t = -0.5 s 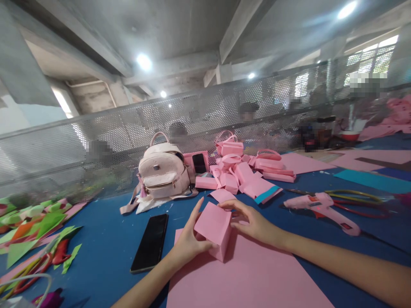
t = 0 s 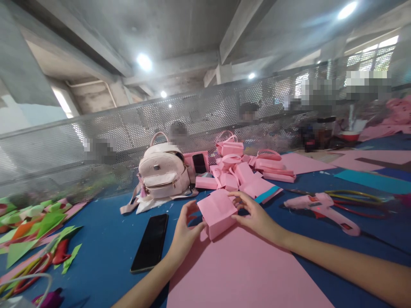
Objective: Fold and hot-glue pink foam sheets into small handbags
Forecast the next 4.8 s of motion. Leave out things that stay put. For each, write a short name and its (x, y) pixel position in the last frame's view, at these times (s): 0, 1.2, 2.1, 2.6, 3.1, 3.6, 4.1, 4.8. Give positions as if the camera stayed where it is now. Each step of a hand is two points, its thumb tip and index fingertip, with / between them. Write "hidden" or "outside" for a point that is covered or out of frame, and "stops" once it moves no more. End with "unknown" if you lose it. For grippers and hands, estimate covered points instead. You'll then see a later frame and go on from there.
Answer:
folded pink handbag body: (217, 214) (223, 232) (226, 246) (222, 238) (219, 224) stops
left hand: (205, 221)/(198, 202) (216, 237)/(227, 234) (210, 232)/(218, 234) (213, 232)/(216, 236) (208, 224)/(206, 211) (210, 226)/(200, 203) (204, 217)/(203, 205) (211, 232)/(219, 229)
right hand: (232, 214)/(227, 197) (230, 238)/(228, 239) (232, 231)/(221, 236) (231, 228)/(226, 233) (228, 220)/(225, 208) (229, 221)/(226, 200) (231, 217)/(234, 219) (230, 228)/(224, 224)

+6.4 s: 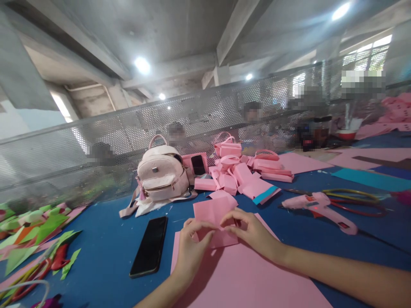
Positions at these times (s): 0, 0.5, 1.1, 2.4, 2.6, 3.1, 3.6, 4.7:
left hand: (211, 231)/(218, 231) (213, 231)/(217, 231) (208, 229)/(213, 225) (201, 227)/(206, 221) (201, 226)/(207, 222) (201, 227)/(205, 225) (203, 228)/(208, 223) (209, 223)/(212, 223)
right hand: (225, 227)/(223, 228) (225, 227)/(221, 228) (226, 223)/(221, 219) (229, 216)/(228, 216) (229, 216)/(229, 216) (229, 216)/(229, 215) (229, 217)/(227, 215) (226, 216)/(228, 220)

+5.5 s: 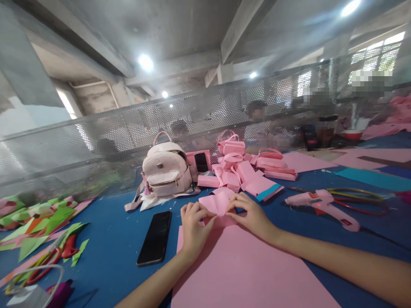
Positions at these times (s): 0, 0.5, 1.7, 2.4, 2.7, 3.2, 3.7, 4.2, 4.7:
left hand: (215, 215)/(216, 218) (215, 216)/(215, 218) (215, 215)/(216, 220) (214, 215)/(216, 219) (215, 215)/(216, 220) (213, 216)/(215, 219) (210, 217)/(211, 221) (209, 217)/(210, 221) (206, 217)/(207, 221)

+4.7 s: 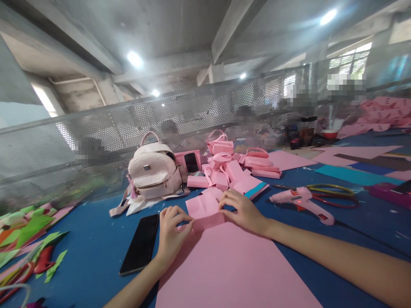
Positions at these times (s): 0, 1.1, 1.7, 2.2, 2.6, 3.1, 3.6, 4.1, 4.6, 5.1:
folded pink handbag body: (205, 211) (205, 211) (205, 211) (205, 211) (205, 210) (206, 215) (206, 218) (207, 222) (209, 226) (209, 240)
left hand: (192, 219)/(193, 223) (191, 218)/(191, 222) (191, 219)/(191, 223) (191, 218)/(194, 219) (191, 220)/(195, 220) (188, 215)/(191, 211) (191, 217)/(192, 207) (205, 232)/(191, 203) (213, 244)/(197, 204) (193, 233)/(204, 205)
right hand: (219, 209)/(221, 211) (219, 209)/(222, 211) (220, 207)/(223, 210) (220, 207)/(222, 207) (219, 209)/(221, 209) (220, 208)/(221, 211) (218, 219)/(209, 206) (217, 230)/(208, 215) (219, 240)/(208, 221) (219, 221)/(215, 215)

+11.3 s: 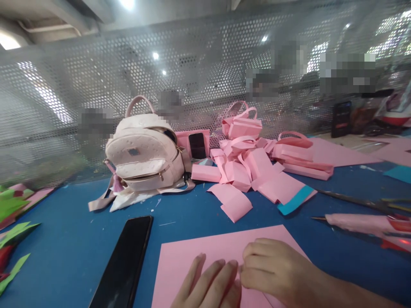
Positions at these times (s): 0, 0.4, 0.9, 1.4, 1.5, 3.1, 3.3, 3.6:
folded pink handbag body: (254, 296) (253, 294) (249, 290) (241, 298) (242, 299) outside stops
left hand: (227, 289)/(236, 282) (232, 295)/(236, 283) (230, 290)/(236, 276) (212, 304)/(201, 268) (212, 305)/(198, 272) unknown
right hand: (246, 271)/(246, 287) (249, 267)/(243, 274) (252, 269)/(255, 287) (254, 277)/(243, 281) (254, 277)/(243, 282) (248, 273)/(249, 286) stops

